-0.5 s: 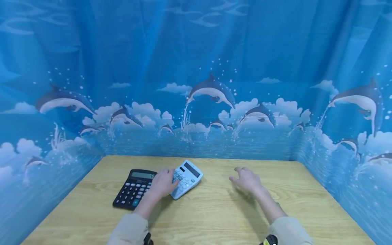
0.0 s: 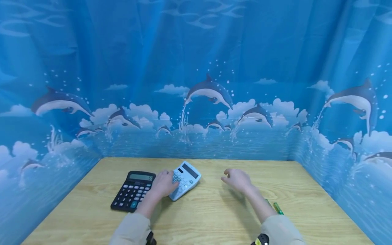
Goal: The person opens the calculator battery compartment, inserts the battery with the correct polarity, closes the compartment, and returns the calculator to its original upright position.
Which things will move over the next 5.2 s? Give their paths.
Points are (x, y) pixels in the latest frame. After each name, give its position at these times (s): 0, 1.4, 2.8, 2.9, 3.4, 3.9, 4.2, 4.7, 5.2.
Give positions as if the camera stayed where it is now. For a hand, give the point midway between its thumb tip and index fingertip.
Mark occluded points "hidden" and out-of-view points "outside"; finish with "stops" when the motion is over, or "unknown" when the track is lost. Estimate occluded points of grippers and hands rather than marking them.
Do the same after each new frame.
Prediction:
light blue calculator: (184, 180) (183, 181) (185, 184) (185, 185) (187, 184) (189, 179) (190, 177) (193, 175) (197, 174)
left hand: (174, 178) (169, 182) (169, 181) (169, 181) (170, 179) (171, 173) (172, 172) (175, 168) (178, 168)
right hand: (223, 177) (198, 178) (201, 182) (201, 182) (204, 181) (205, 180) (207, 180) (210, 175) (213, 175)

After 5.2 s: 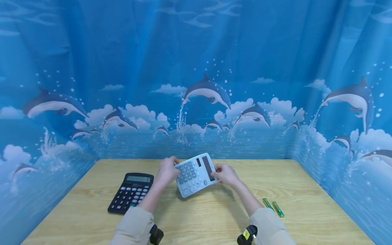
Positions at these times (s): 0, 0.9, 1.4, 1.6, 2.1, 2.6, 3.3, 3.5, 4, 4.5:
light blue calculator: (196, 175) (204, 177) (207, 179) (207, 179) (207, 182) (208, 183) (211, 187) (210, 190) (209, 196) (208, 199)
left hand: (177, 169) (186, 175) (188, 180) (189, 182) (189, 184) (190, 185) (193, 191) (193, 195) (192, 205) (191, 209)
right hand: (212, 175) (221, 178) (223, 181) (223, 183) (225, 185) (225, 188) (227, 194) (227, 196) (226, 202) (227, 205)

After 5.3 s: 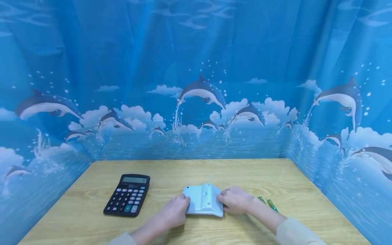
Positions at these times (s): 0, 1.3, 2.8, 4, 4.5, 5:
left hand: (185, 211) (193, 215) stops
right hand: (223, 205) (220, 196) (206, 197) (203, 196) stops

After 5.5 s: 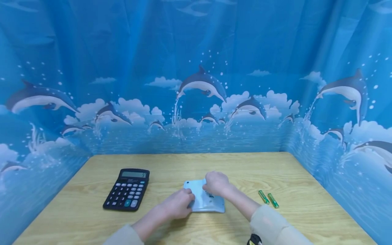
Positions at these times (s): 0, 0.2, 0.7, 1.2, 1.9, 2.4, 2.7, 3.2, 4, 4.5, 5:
light blue battery cover: (209, 193) (209, 193) (210, 192) (212, 191) (233, 179) (248, 173) (251, 174) hidden hidden (246, 178) (250, 180)
right hand: (206, 188) (207, 188) (210, 188) (214, 185) (232, 175) (245, 171) (249, 172) (250, 177) (250, 181) (249, 182) (255, 185)

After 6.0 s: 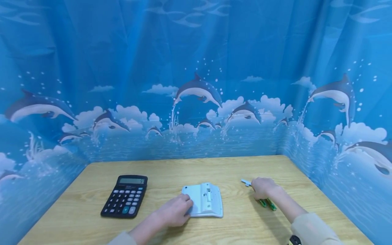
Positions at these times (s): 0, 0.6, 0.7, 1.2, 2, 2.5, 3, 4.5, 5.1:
green battery: (262, 201) (262, 202) (262, 201) (261, 198) (247, 189) (232, 183) (219, 183) (209, 194) (209, 194)
right hand: (259, 196) (259, 196) (258, 196) (254, 194) (243, 186) (231, 181) (218, 182) (208, 189) (207, 189)

